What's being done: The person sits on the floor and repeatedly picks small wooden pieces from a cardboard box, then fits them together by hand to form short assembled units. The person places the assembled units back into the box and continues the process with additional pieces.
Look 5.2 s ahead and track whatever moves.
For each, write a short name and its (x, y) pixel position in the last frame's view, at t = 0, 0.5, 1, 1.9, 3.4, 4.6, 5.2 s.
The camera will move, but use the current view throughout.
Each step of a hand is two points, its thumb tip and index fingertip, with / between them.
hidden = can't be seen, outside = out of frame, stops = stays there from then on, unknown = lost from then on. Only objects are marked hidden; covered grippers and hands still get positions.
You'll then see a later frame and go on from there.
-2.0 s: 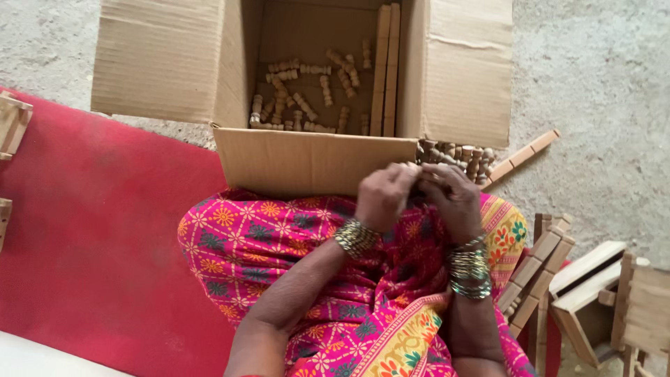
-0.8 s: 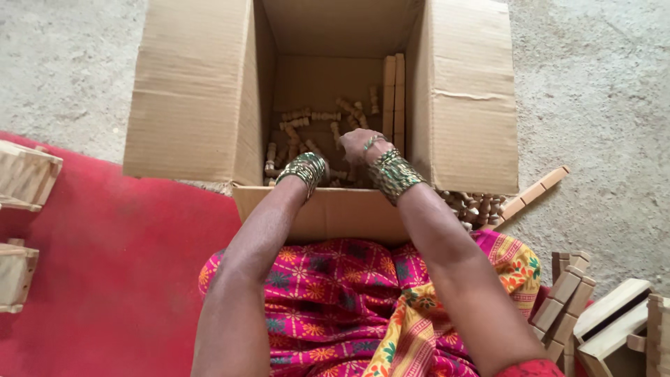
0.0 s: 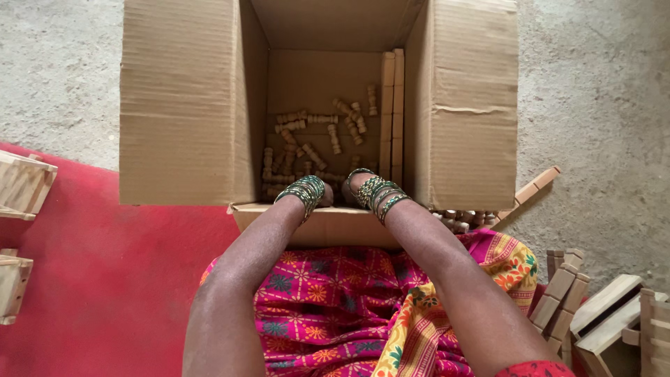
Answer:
small turned wooden spindle: hidden hidden (339, 178) (351, 162) (344, 151) (362, 168) (349, 156)
left hand: (330, 206)/(329, 204) (330, 202)/(330, 199) (329, 184)/(333, 179) (345, 171)/(346, 154) (345, 150)/(345, 147) (354, 177)/(360, 158) (355, 152)/(348, 160)
right hand: (344, 200)/(347, 195) (340, 199)/(343, 192) (335, 195)/(337, 189) (360, 173)/(369, 156) (352, 154)/(349, 155) (378, 156)/(370, 156) (356, 167)/(357, 149)

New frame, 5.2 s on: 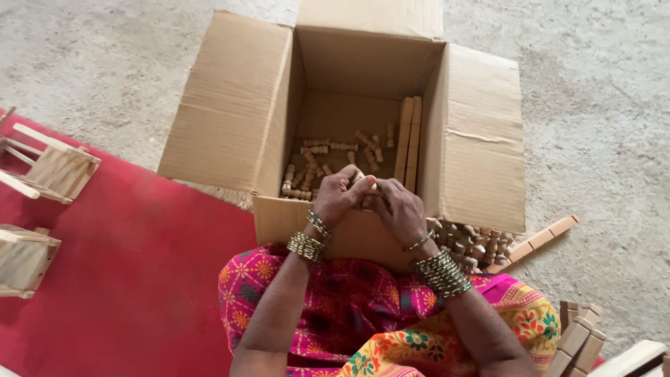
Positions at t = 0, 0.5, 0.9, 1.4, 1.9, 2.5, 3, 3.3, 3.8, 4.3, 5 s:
small turned wooden spindle: (365, 182) (370, 173) (366, 170) (374, 175) (378, 169) (366, 171) (368, 174) (370, 173) (370, 175) (367, 173) (384, 181)
left hand: (372, 179)/(364, 187) (371, 171)/(366, 166) (369, 169)/(363, 166) (370, 189)/(370, 177) (381, 179)/(379, 170) (368, 180)/(370, 173) (373, 173)/(371, 173) (374, 173)/(376, 171) (373, 176)/(374, 173) stops
right hand: (371, 194)/(374, 176) (371, 181)/(375, 167) (368, 187)/(371, 166) (381, 172)/(382, 166) (387, 172)/(389, 164) (379, 177)/(382, 168) (378, 176)/(379, 171) (379, 173)/(378, 175) (381, 169)/(379, 176) (379, 169)/(377, 176) (377, 185)/(378, 176)

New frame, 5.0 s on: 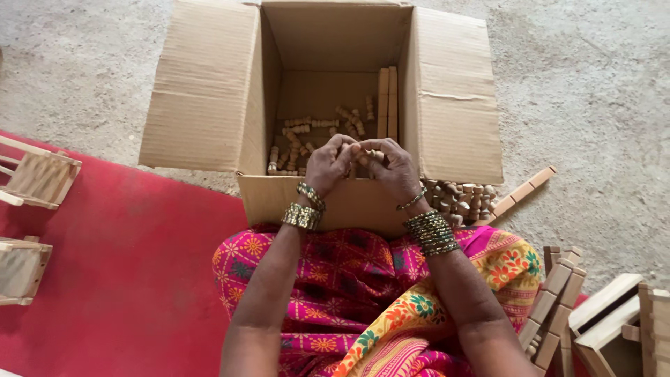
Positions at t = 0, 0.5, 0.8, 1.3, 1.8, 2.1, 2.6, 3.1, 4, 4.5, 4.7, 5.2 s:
small turned wooden spindle: (367, 153) (439, 220) (453, 217) hidden hidden hidden hidden hidden hidden hidden hidden hidden
small turned wooden spindle: hidden hidden hidden hidden hidden hidden hidden hidden (344, 129) (357, 139) (362, 140) (364, 138)
left hand: (356, 144)/(353, 149) (426, 234)/(441, 218) (436, 239)/(447, 220) (368, 145)/(374, 138) (327, 174)/(327, 171) (326, 184)/(327, 180) (320, 191)/(323, 185) (316, 189)/(320, 183) (345, 143)/(356, 131) (360, 132)/(362, 137) stops
right hand: (360, 157)/(361, 148) (448, 222)/(445, 214) (463, 204)/(467, 190) (422, 186)/(419, 181) (349, 162)/(352, 155) (356, 195)/(365, 187) (356, 200)/(368, 195) (355, 193)/(364, 190) (351, 148)/(342, 120) (362, 142)/(359, 141) (368, 137)/(365, 134) (366, 133)/(368, 140)

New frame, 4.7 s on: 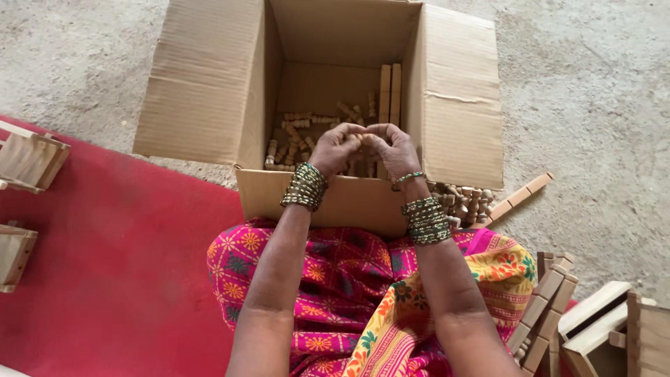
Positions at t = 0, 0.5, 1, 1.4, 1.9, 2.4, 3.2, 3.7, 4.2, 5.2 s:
left hand: (358, 137)/(362, 133) (358, 133)/(362, 132) (348, 127)/(353, 135) (346, 128)/(350, 137) (349, 132)/(352, 129) (341, 129)/(342, 128) (358, 139)/(354, 142) (362, 144)/(362, 140) (352, 129)/(352, 145) (360, 140)/(360, 138)
right hand: (368, 135)/(366, 131) (367, 131)/(368, 138) (382, 129)/(368, 124) (374, 137)/(365, 132) (362, 139)/(364, 141) (357, 151)/(362, 145) (365, 132)/(360, 137) (368, 134)/(370, 147) (360, 147)/(357, 141) (370, 132)/(364, 144)

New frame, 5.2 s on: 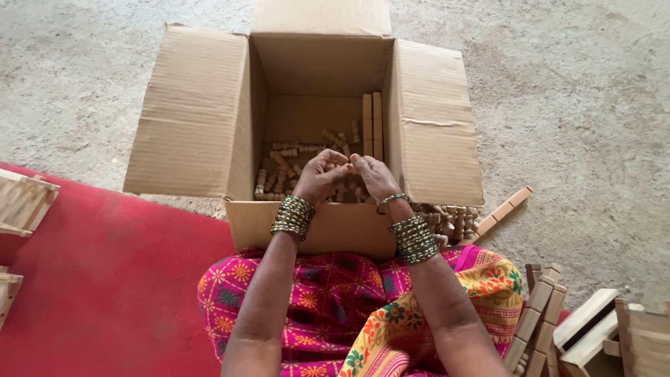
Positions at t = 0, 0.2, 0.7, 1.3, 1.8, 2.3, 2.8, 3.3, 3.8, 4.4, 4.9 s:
small turned wooden spindle: (347, 165) (340, 168) (342, 166) (348, 166) (348, 162) (348, 160) (347, 159) (349, 160) (341, 164) (345, 157) (393, 204)
left hand: (346, 165)/(346, 163) (338, 154)/(334, 168) (341, 154)/(343, 161) (346, 159)/(347, 164) (343, 156)/(343, 162) (345, 158)/(346, 165) (343, 157)/(349, 153) (337, 150)/(344, 154) (337, 152)/(337, 166) (331, 151)/(335, 155) (327, 150)/(333, 164)
right hand: (355, 156)/(350, 168) (346, 171)/(344, 164) (350, 167)/(347, 167) (359, 151)/(355, 153) (350, 166)/(350, 164) (353, 160)/(348, 158) (361, 155)/(356, 150) (355, 158)/(355, 156) (346, 173)/(343, 159) (352, 163)/(355, 150) (413, 201)/(408, 192)

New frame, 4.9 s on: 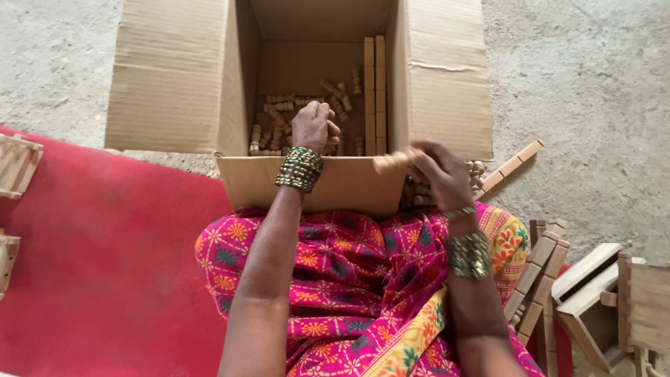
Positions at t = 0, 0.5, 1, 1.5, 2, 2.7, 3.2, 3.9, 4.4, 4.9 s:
small turned wooden spindle: hidden hidden hidden hidden hidden (339, 127) (326, 117) (334, 110) (353, 107) (347, 109)
left hand: (326, 103)/(332, 118) (322, 112)/(333, 114) (332, 121)/(341, 120) (318, 148)/(317, 140) (302, 162)/(306, 152) (343, 121)/(349, 114) (322, 102)/(313, 100) (320, 99)/(324, 92) (343, 102)/(346, 107) (343, 110)/(346, 111)
right hand: (418, 156)/(413, 147) (443, 180)/(446, 171) (357, 143)/(353, 141) (340, 149)/(341, 147) (335, 152)/(337, 149) (340, 142)/(348, 121) (330, 128)/(329, 116) (348, 111)/(342, 103) (370, 90)/(361, 99) (349, 104)/(349, 116)

